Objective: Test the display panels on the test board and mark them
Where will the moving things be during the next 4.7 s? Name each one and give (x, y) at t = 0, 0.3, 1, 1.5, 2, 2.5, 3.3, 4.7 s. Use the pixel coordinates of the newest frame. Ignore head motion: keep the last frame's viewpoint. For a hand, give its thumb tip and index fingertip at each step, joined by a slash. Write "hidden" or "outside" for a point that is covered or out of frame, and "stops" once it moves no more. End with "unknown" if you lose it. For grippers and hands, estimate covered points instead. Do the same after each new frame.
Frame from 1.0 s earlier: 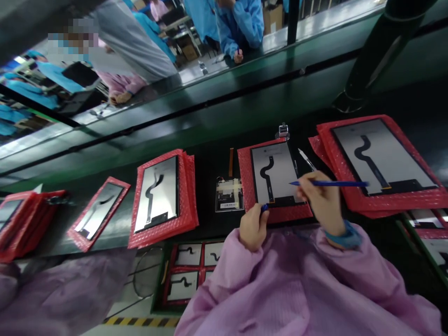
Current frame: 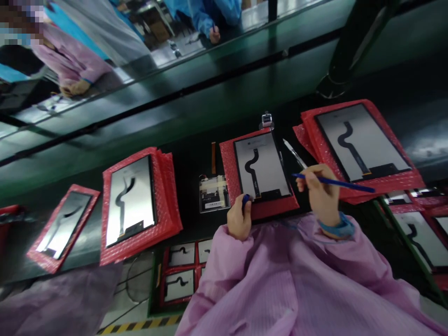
blue marker pen: (333, 182) (443, 158) (445, 168) (316, 186) (281, 188) (284, 144) (281, 156) (281, 156)
blue pen cap: (246, 200) (243, 201) (240, 206) (273, 212) hidden hidden hidden hidden
orange flex cable: (214, 158) (214, 158) (214, 158) (214, 158) (214, 158) (214, 158) (203, 151) hidden
left hand: (247, 201)/(248, 196) (247, 202)/(245, 196) (245, 206)/(242, 202) (278, 214)/(279, 210) (262, 209)/(275, 204) (224, 160)/(211, 152) (207, 147)/(208, 147) (234, 170)/(231, 179)
right hand: (306, 172)/(304, 176) (398, 149)/(401, 160) (406, 155)/(411, 172) (292, 183)/(295, 198) (257, 197)/(241, 204) (284, 150)/(285, 150) (248, 170)/(249, 150) (239, 168)/(244, 174)

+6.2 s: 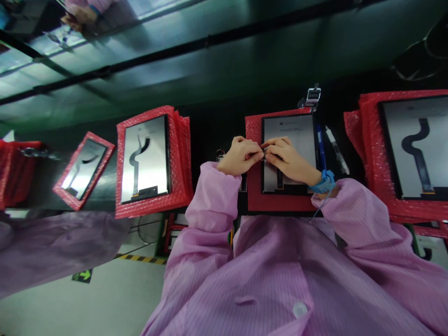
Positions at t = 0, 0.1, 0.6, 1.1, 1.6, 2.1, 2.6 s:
left hand: (262, 154)/(258, 162) (263, 155)/(258, 162) (261, 153)/(257, 161) (262, 155)/(257, 160) (240, 180)/(239, 174) (254, 190)/(247, 177) (254, 189)/(247, 176)
right hand: (265, 156)/(265, 162) (265, 156)/(265, 162) (264, 156)/(264, 160) (264, 156)/(265, 161) (280, 143)/(279, 131) (303, 149)/(300, 137) (312, 190)/(315, 175)

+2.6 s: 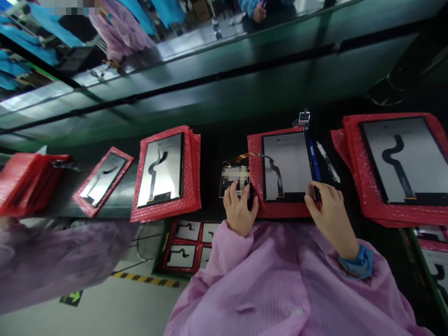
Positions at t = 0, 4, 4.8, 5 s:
display panel with black flex cable: (287, 166) (261, 158) stops
left hand: (255, 197)/(249, 184) (223, 173)/(249, 159) (229, 169)/(244, 158) (229, 169)/(244, 159)
right hand: (307, 196)/(309, 183) (300, 208)/(300, 214) (257, 99)/(263, 113) (276, 108)/(280, 118)

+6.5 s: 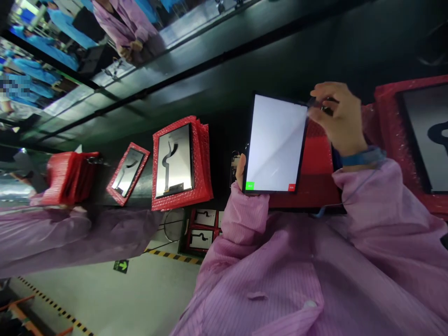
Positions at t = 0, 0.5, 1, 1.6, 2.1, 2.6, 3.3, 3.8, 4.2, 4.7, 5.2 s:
display panel with black flex cable: (276, 144) (277, 155) (286, 153) (282, 161) (284, 159) (301, 159) stops
right hand: (306, 113)/(310, 96) (299, 123)/(286, 107) (290, 148)/(270, 135) (299, 147)/(276, 136) (297, 147)/(276, 133) (313, 143)/(295, 134) (320, 154)/(320, 145) (271, 142)/(273, 149) (274, 152)/(274, 156) (271, 153)/(276, 157) (269, 153)/(276, 157)

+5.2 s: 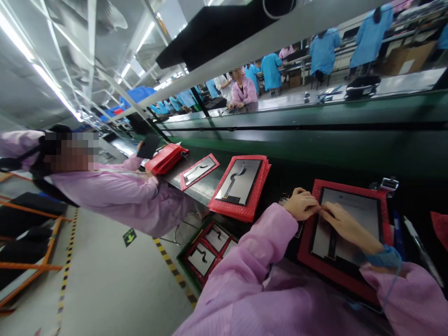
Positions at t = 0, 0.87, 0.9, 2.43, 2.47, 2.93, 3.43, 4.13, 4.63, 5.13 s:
display panel with black flex cable: outside outside outside outside outside outside outside (349, 234) (349, 230) (348, 228)
red bubble-wrap sleeve: outside outside outside outside outside outside outside (353, 243) (350, 239) (346, 233)
orange flex cable: hidden (309, 189) (309, 189) (309, 189) (309, 189) (309, 189) (309, 189) (309, 189) (309, 189) (304, 179)
left hand: (319, 208)/(316, 212) (329, 258)/(324, 231) (329, 258)/(323, 230) (218, 187)/(216, 188) (221, 187)/(219, 188) (364, 289)/(377, 291) outside (340, 243)/(329, 234) (307, 197)/(303, 187) (307, 178)/(304, 173)
right hand: (319, 211)/(323, 218) (377, 196)/(377, 198) (376, 196)/(376, 199) (353, 204)/(352, 202) (354, 210)/(352, 206) outside outside (399, 288)/(404, 268) (396, 266)/(388, 249) (325, 230)/(336, 205)

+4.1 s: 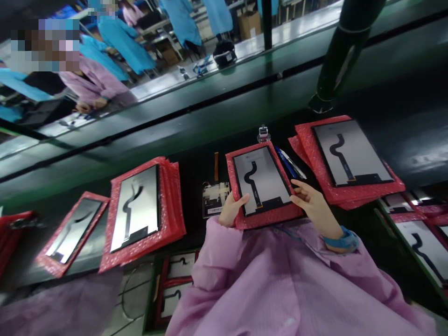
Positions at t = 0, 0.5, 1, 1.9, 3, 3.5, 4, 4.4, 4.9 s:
orange flex cable: (216, 166) (216, 166) (207, 159) (233, 170) hidden hidden hidden (219, 173) (219, 173)
left hand: (253, 194)/(249, 191) (224, 172)/(217, 165) (210, 156)/(208, 153) (231, 170)/(234, 174) (237, 177)/(236, 184) (237, 176)/(236, 184) (239, 177)/(236, 183) (217, 196)/(219, 192) (229, 209)/(229, 199)
right hand: (290, 196)/(290, 181) (282, 185)/(277, 177) (247, 190)/(245, 165) (245, 164)/(244, 176) (242, 176)/(245, 181) (242, 176)/(245, 181) (241, 177)/(244, 181) (246, 169)/(244, 162) (260, 161)/(259, 158)

